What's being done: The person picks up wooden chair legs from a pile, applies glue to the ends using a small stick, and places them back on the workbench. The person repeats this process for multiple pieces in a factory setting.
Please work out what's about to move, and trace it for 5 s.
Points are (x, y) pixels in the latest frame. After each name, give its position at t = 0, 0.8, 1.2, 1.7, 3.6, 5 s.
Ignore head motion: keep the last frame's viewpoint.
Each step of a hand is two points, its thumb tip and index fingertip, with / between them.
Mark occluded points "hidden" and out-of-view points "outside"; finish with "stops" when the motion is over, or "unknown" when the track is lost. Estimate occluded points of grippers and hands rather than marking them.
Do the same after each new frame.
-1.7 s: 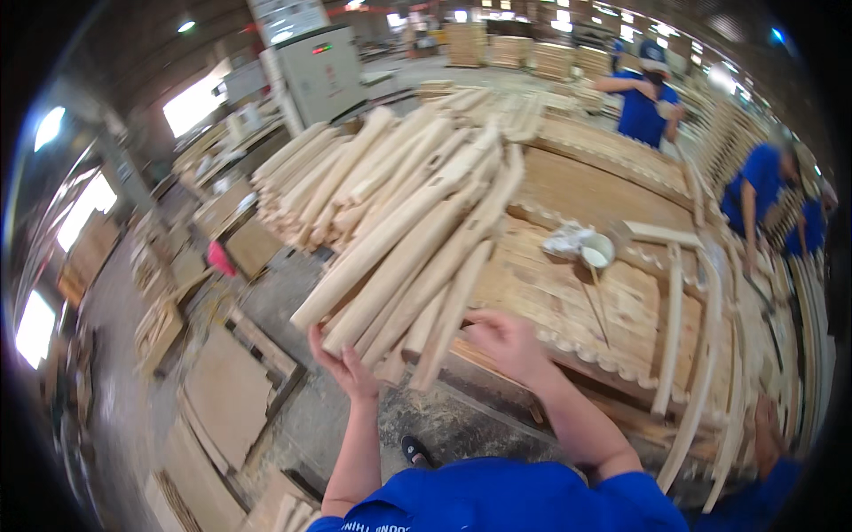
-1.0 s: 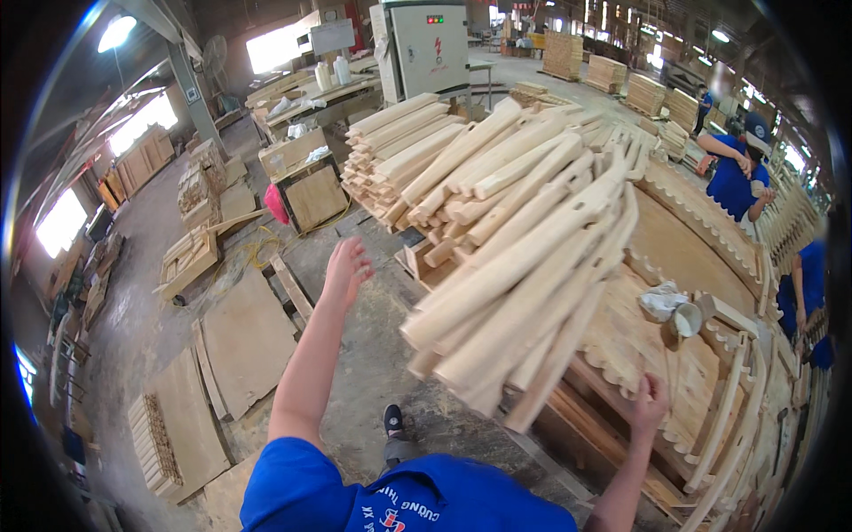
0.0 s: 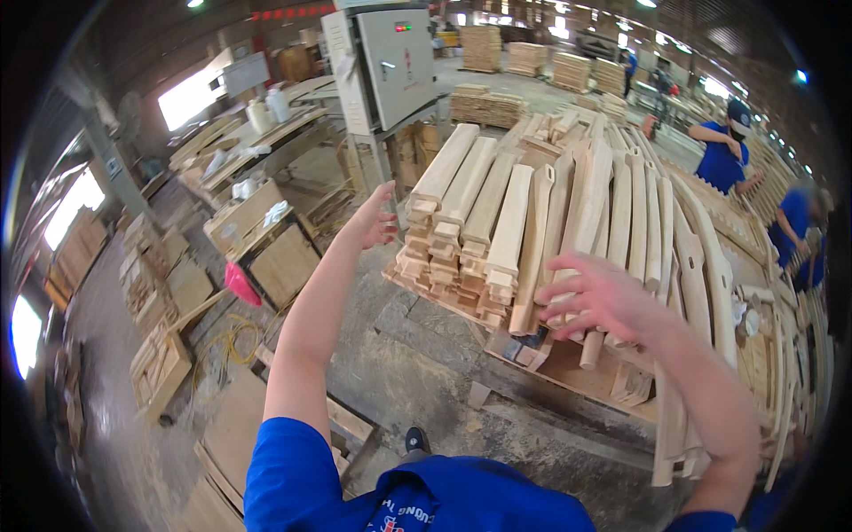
bundle of three curved wooden chair parts: (443, 172) (453, 167) (456, 195) (418, 187) (394, 190) (496, 422)
bundle of curved wooden chair parts: (473, 185) (473, 185) (473, 185) (461, 178) (441, 131) (532, 517)
left hand: (393, 184)/(391, 196) (458, 180)/(462, 193) (461, 188)/(460, 194) (414, 181)/(434, 193) (361, 236)/(371, 210) (409, 477)/(463, 451)
right hand: (569, 258)/(551, 272) (441, 177)/(469, 177) (469, 205)/(500, 194) (438, 201)/(470, 186) (416, 230)/(480, 178) outside/(506, 513)

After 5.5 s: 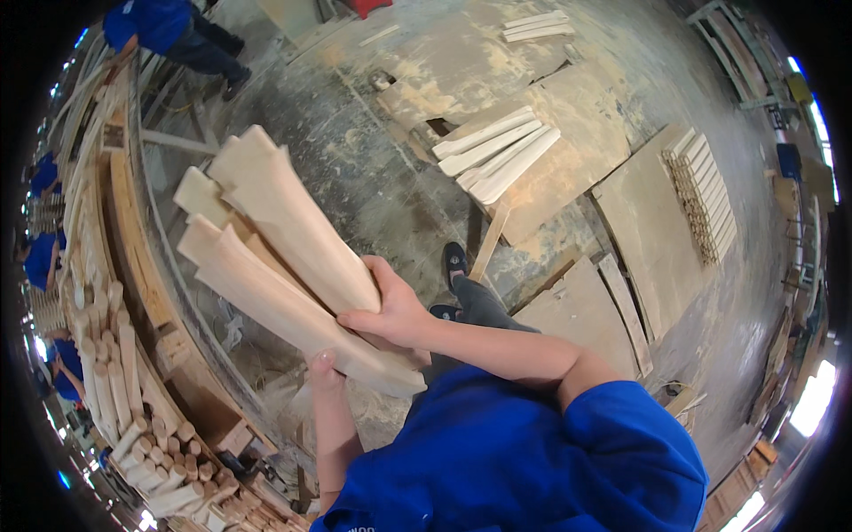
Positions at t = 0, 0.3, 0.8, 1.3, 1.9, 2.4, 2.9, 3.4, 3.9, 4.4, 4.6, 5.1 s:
bundle of three curved wooden chair parts: (290, 309) (375, 274) (418, 287) (421, 281) (415, 281) (431, 229) (244, 97) (99, 147) (78, 371) (101, 392) (73, 349) hidden
bundle of curved wooden chair parts: (304, 239) (469, 251) (496, 261) (490, 245) (532, 257) (470, 208) (359, 76) (216, 59) (82, 237) (98, 338) (90, 336) hidden
left hand: (328, 353)/(318, 310) (382, 315)/(385, 281) (414, 301)/(414, 293) (416, 289)/(416, 285) (417, 303)/(418, 298) (446, 257)/(431, 218) (263, 154)/(280, 126) (122, 162)/(125, 152) (69, 348)/(95, 375) (92, 305)/(108, 357) (77, 264)/(87, 306) unknown
right hand: (345, 317)/(357, 265) (459, 287)/(455, 261) (482, 273)/(491, 258) (480, 255)/(489, 243) (521, 276)/(526, 260) (465, 239)/(480, 186) (359, 103)/(351, 109) (208, 58)/(210, 68) (64, 230)/(73, 245) (84, 344)/(95, 348) (78, 340)/(81, 345) unknown

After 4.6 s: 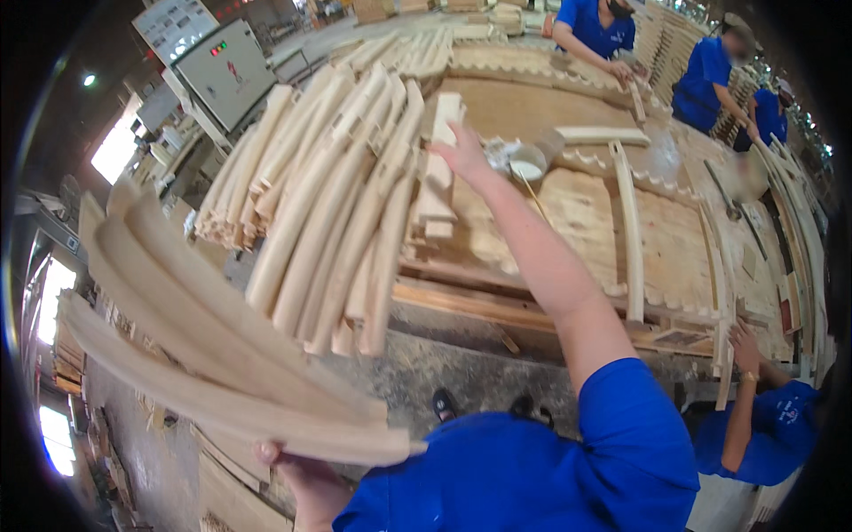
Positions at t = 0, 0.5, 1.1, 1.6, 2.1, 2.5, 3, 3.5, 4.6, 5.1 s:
bundle of three curved wooden chair parts: (224, 352) (483, 102) (603, 133) (603, 135) (360, 171) (247, 424) (352, 421) (252, 343) (309, 121) (393, 224)
bundle of curved wooden chair parts: (439, 162) (484, 173) stops
thin glue brush stick: (535, 202) (535, 202) (535, 202) (535, 202) (536, 216) (541, 190) (542, 159) (548, 169) (561, 138) (697, 241)
left hand: (268, 435)/(262, 388) (606, 223)/(586, 159) (623, 168)/(580, 106) (620, 182)/(582, 102) (353, 251)/(352, 163) (287, 465)/(223, 423) (389, 460)/(306, 452) (235, 361)/(257, 377) (301, 145)/(338, 122) (371, 241)/(458, 241)
right hand: (427, 150)/(441, 132) (594, 99)/(535, 45) (635, 131)/(604, 113) (633, 131)/(605, 111) (526, 224)/(540, 212) (548, 205)/(548, 205) (549, 151)/(546, 151) (555, 173)/(559, 177) (578, 158)/(574, 156) (674, 220)/(668, 218)

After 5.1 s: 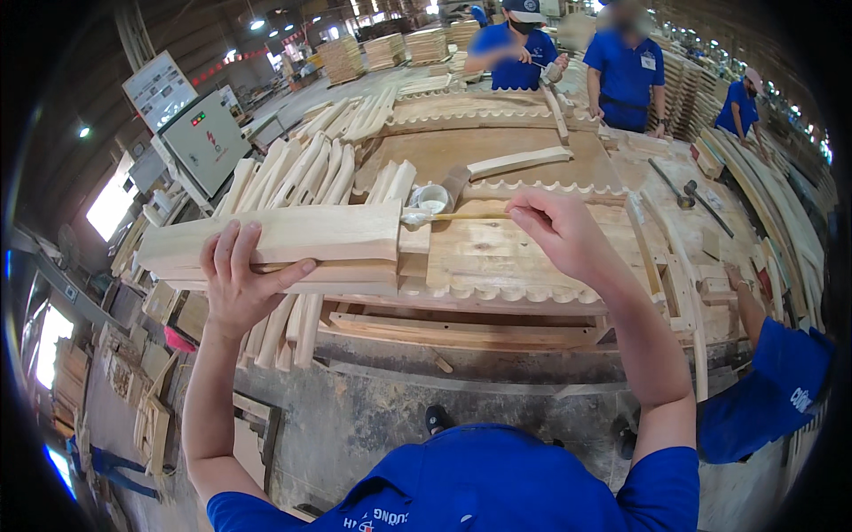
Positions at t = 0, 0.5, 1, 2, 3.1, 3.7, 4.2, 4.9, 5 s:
bundle of three curved wooden chair parts: (280, 249) (276, 283) (289, 242) (310, 220) (402, 381) (404, 432) stops
thin glue brush stick: (461, 215) (477, 254) (474, 257) (495, 239) (551, 278) (488, 340) (481, 349) (501, 359) (503, 363)
left hand: (277, 263)/(311, 255) (277, 301)/(314, 291) (285, 266)/(321, 247) (294, 248)/(336, 227) (396, 409)/(419, 358) (386, 454)/(415, 418) (382, 461)/(413, 420) (370, 470)/(390, 447) (370, 471)/(389, 450)
right hand: (518, 214)/(517, 214) (528, 245)/(528, 242) (533, 252)/(533, 251) (539, 248)/(539, 251) (584, 271)/(586, 273) (520, 328)/(532, 322) (514, 337)/(523, 329) (504, 348)/(520, 342) (504, 352)/(521, 346)

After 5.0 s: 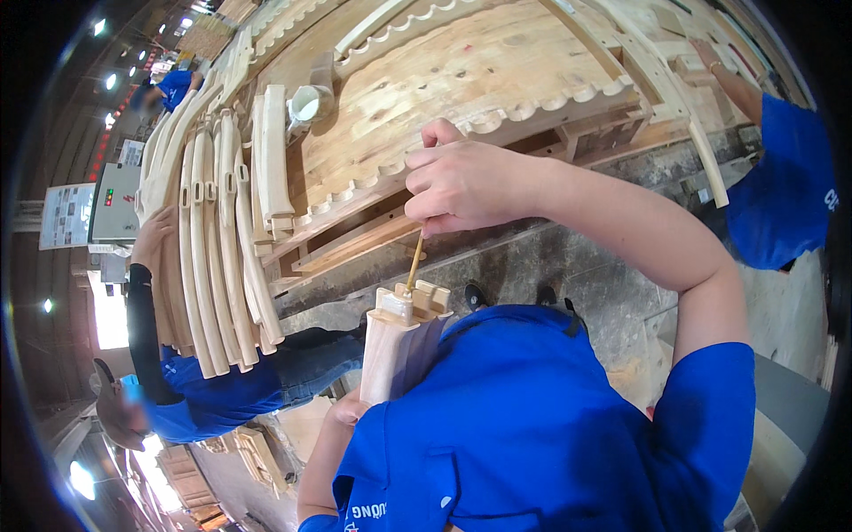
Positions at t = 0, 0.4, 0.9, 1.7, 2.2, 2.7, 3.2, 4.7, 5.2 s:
bundle of three curved wooden chair parts: (397, 351) (398, 355) (399, 358) (234, 430) (259, 450) (175, 369) (183, 337) (179, 322) (184, 303)
thin glue brush stick: (417, 258) (457, 249) (451, 268) (318, 82) (318, 96) (337, 100) (334, 93) (250, 216) (223, 192)
left hand: (377, 415)/(399, 374) (374, 418)/(398, 379) (375, 421)/(399, 382) (220, 468)/(222, 443) (241, 491)/(243, 477) (156, 421)/(165, 408) (154, 363)/(178, 380) (142, 353)/(158, 353) (142, 345)/(155, 337)
right hand: (428, 234)/(444, 218) (473, 217)/(488, 201) (472, 244)/(489, 234) (336, 64)/(340, 63) (324, 78)/(328, 75) (357, 94)/(361, 91) (352, 91)/(355, 88) (270, 171)/(271, 167) (251, 166)/(256, 158)

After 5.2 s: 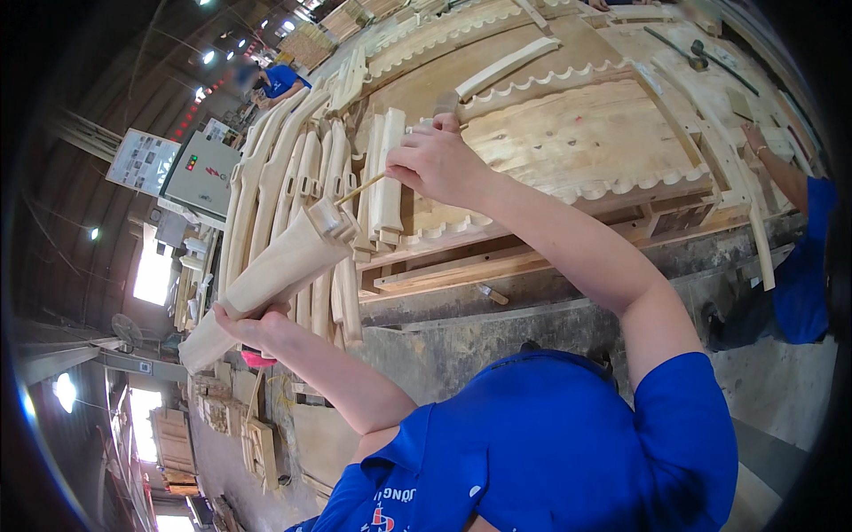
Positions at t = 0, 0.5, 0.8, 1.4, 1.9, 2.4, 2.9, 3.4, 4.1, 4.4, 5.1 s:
bundle of three curved wooden chair parts: (270, 279) (269, 280) (275, 271) (255, 314) (274, 336) (270, 336) (276, 332) (275, 333) (271, 293) (280, 252) (573, 91)
thin glue brush stick: (359, 189) (384, 204) (375, 191) (415, 211) (403, 270) (413, 293) (420, 274) (436, 293) (414, 277) (426, 262) (735, 222)
left hand: (214, 301)/(227, 300) (213, 299)/(228, 298) (214, 295)/(227, 293) (225, 361)/(206, 308) (216, 360)/(204, 330) (205, 334)/(199, 330) (234, 377)/(203, 325) (223, 358)/(200, 326) (240, 343)/(206, 280) (250, 300)/(230, 227) (547, 36)/(559, 46)
right hand: (393, 174)/(399, 169) (417, 181)/(424, 179) (406, 176)/(413, 173) (461, 193)/(466, 192) (448, 253)/(462, 250) (461, 271)/(467, 270) (457, 266)/(465, 265) (482, 276)/(486, 272) (452, 276)/(451, 270) (475, 268)/(467, 263) (745, 264)/(746, 265)

